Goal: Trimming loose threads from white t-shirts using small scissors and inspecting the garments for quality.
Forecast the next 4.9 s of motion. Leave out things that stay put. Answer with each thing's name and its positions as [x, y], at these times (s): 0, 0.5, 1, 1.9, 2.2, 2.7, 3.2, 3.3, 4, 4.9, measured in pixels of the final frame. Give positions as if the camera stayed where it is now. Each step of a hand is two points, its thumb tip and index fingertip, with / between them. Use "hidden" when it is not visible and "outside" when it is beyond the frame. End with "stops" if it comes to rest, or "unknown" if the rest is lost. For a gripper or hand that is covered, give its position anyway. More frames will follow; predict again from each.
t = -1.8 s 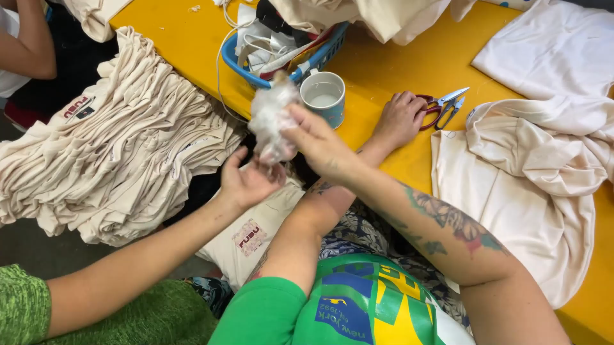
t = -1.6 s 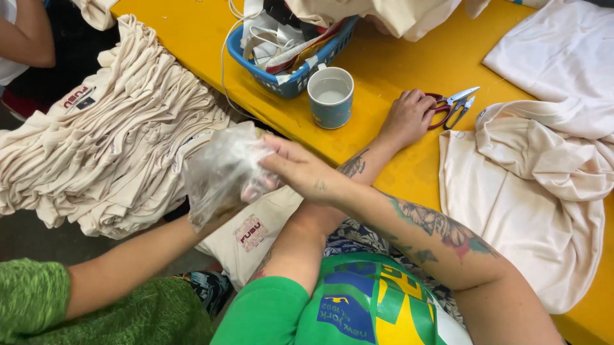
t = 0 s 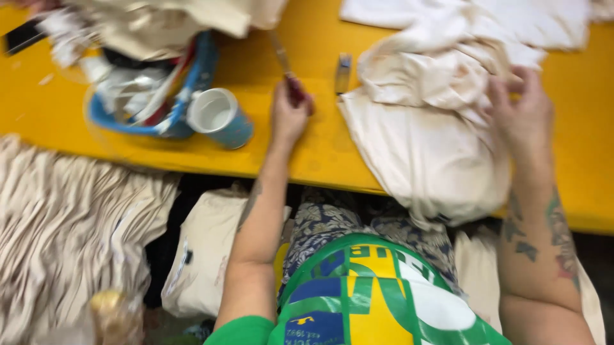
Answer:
red-handled scissors: [292, 82] [312, 71] stops
cream t-shirt: [436, 120] [387, 134] [395, 140] [410, 104] [407, 109] [408, 104] [407, 107] [409, 107] [414, 101] [395, 107]
left hand: [306, 96]/[299, 87] [360, 89]/[354, 67] [362, 53]/[357, 39] [330, 64]/[335, 58] [329, 67]/[325, 59] [314, 76]/[306, 61] [346, 65]/[334, 46] [345, 66]/[331, 48] [345, 66]/[327, 53] [235, 127]/[170, 103]

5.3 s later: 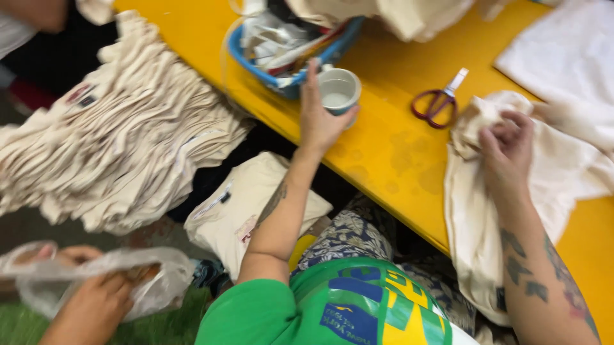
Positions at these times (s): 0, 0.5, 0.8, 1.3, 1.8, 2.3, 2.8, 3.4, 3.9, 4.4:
clear plastic bag of snacks: [110, 280] [110, 280] [110, 280] [110, 280] [110, 280] [110, 280] [110, 280] [110, 280] [110, 280] [375, 79]
cream t-shirt: [513, 177] [483, 177] [491, 180] [501, 176] [490, 180] [497, 180] [503, 180] [500, 182] [522, 167] [522, 167]
light blue mug: [338, 96] [342, 118] [334, 119] [321, 106] [326, 110] stops
left hand: [358, 109]/[313, 60] [355, 139]/[319, 78] [349, 139]/[312, 81] [340, 119]/[298, 69] [321, 134]/[279, 102] [341, 240]/[336, 224] [355, 252]/[349, 226] [371, 205]/[378, 181] [364, 156]/[373, 141] [353, 80]/[353, 94]
right hand: [484, 128]/[506, 115] [481, 129]/[499, 118] [478, 132]/[494, 121] [469, 136]/[486, 122] [473, 136]/[491, 124] [488, 131]/[504, 122] [438, 148]/[456, 132] [448, 146]/[460, 134] [359, 75]/[371, 46] [378, 122]/[423, 83]

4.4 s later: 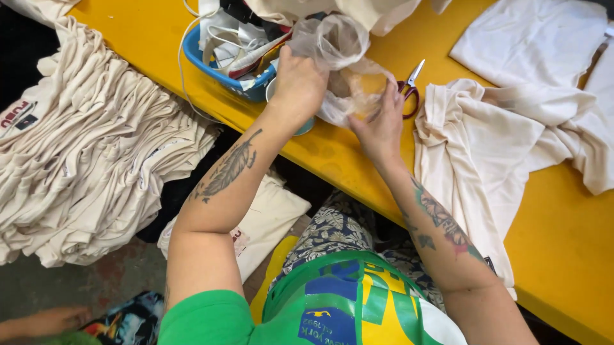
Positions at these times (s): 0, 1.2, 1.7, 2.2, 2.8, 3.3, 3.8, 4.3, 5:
clear plastic bag of snacks: [343, 75] [353, 73] [355, 73] [369, 74] [367, 67] [365, 69] [354, 67] [358, 61] [370, 62]
left hand: [320, 76]/[321, 90] [342, 77]/[353, 78] [349, 73]/[351, 58] [358, 74]/[367, 68] [362, 50]/[350, 34] [337, 61]/[344, 48] [357, 55]/[354, 50] [365, 64]/[361, 60] [361, 54]/[359, 49]
right hand: [349, 116]/[389, 74] [338, 122]/[368, 79] [360, 96]/[371, 83] [366, 105]/[388, 73] [345, 105]/[384, 64] [340, 110]/[394, 62] [336, 121]/[363, 71] [355, 80]/[385, 46] [376, 75]/[399, 57]

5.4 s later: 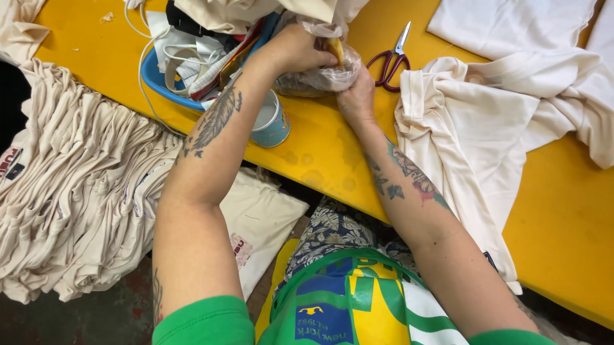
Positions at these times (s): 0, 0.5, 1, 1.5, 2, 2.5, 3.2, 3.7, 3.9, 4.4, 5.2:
clear plastic bag of snacks: [324, 67] [324, 67] [318, 63] [320, 55] [324, 64] [313, 51] stops
left hand: [335, 62]/[334, 40] [328, 57]/[325, 48] [329, 55]/[326, 43] [295, 25]/[290, 16] [303, 47]/[304, 46] [289, 41]/[292, 48] [295, 30]/[294, 30] [296, 30]/[291, 28] [293, 28]/[295, 30] [294, 28]/[300, 27] [294, 37]/[299, 33]
right hand: [334, 71]/[339, 56] [337, 74]/[337, 68] [347, 76]/[343, 55] [340, 77]/[341, 57] [324, 91]/[334, 63] [284, 118]/[295, 74] [293, 103]/[300, 64] [295, 101]/[300, 69] [296, 99]/[301, 69] stops

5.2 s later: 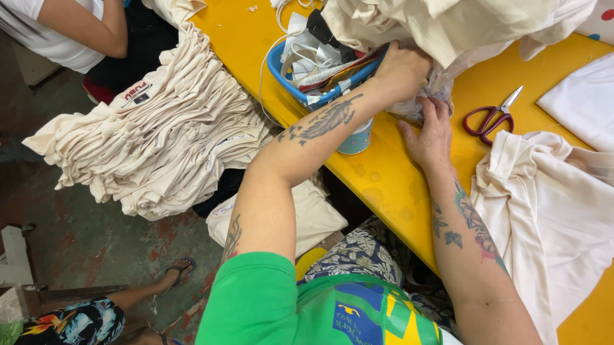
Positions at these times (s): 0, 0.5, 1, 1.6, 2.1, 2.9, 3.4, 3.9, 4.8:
clear plastic bag of snacks: [429, 90] [412, 83] [413, 83] [412, 82] [420, 88] stops
red-handled scissors: [493, 117] [493, 117] [493, 117] [493, 117] [493, 117] [493, 117] [493, 117] [493, 117] [462, 145]
cream t-shirt: [542, 209] [542, 209] [542, 209] [542, 209] [542, 209] [570, 228] [571, 238] [576, 239] [568, 236]
left hand: [417, 74]/[422, 73] [414, 202]/[427, 195] outside [368, 245]/[363, 237] [377, 234]/[375, 226] [391, 249]/[377, 246] [388, 250]/[370, 237] [463, 224]/[464, 224] [448, 162]/[453, 143]
right hand: [401, 124]/[418, 99] [405, 128]/[419, 100] [404, 126]/[421, 103] [414, 119]/[437, 95] outside/[585, 166] outside [516, 174]/[530, 184] [537, 177]/[532, 170] [506, 183]/[524, 169]

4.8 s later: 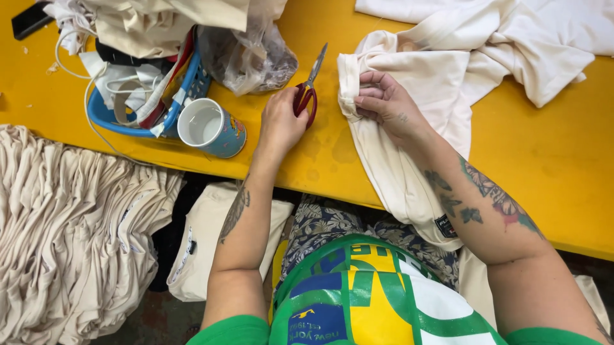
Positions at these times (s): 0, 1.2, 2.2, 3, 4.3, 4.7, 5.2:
cream t-shirt: [417, 115] [401, 107] [401, 107] [401, 107] [415, 118] [405, 128] [404, 129]
left hand: [306, 110]/[300, 91] [133, 137]/[134, 134] [143, 124]/[148, 126] [139, 117]/[145, 116] [360, 118]/[361, 119] [316, 105]/[320, 108] [323, 110]/[325, 111]
right hand: [354, 101]/[360, 80] [219, 216]/[221, 216] [333, 144]/[334, 142] [351, 123]/[354, 118] [364, 74]/[365, 71] [372, 84]/[363, 76] [366, 101]/[364, 102]

